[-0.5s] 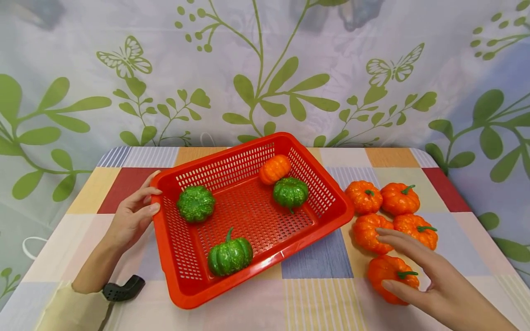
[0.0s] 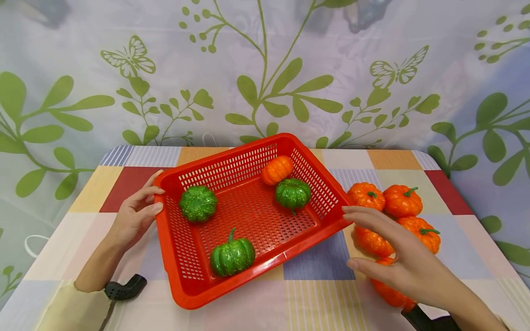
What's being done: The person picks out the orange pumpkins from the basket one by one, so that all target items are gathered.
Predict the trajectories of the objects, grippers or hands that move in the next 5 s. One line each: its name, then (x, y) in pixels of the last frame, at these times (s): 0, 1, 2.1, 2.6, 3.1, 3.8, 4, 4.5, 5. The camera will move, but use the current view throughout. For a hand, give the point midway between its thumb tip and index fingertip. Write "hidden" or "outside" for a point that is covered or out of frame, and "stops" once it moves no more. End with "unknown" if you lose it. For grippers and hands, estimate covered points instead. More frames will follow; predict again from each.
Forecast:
small orange pumpkin: (277, 170) (277, 170) (274, 171) (273, 172) (272, 175) (265, 166) (265, 167) (271, 181) (282, 202)
right hand: (349, 242) (283, 155) (276, 166) (275, 169) (274, 174) (267, 166) (267, 166) (277, 180) (290, 203)

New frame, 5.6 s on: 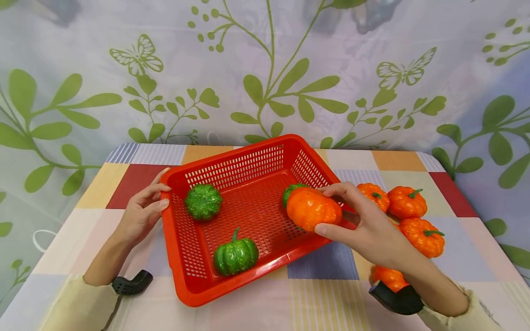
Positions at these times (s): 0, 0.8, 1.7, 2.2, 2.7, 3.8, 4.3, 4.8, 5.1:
small orange pumpkin: (314, 211) (344, 225) (371, 234) (386, 237) (422, 239) hidden (468, 285) (455, 286) (447, 287)
right hand: (323, 210) (349, 223) (377, 232) (389, 232) (439, 237) unknown

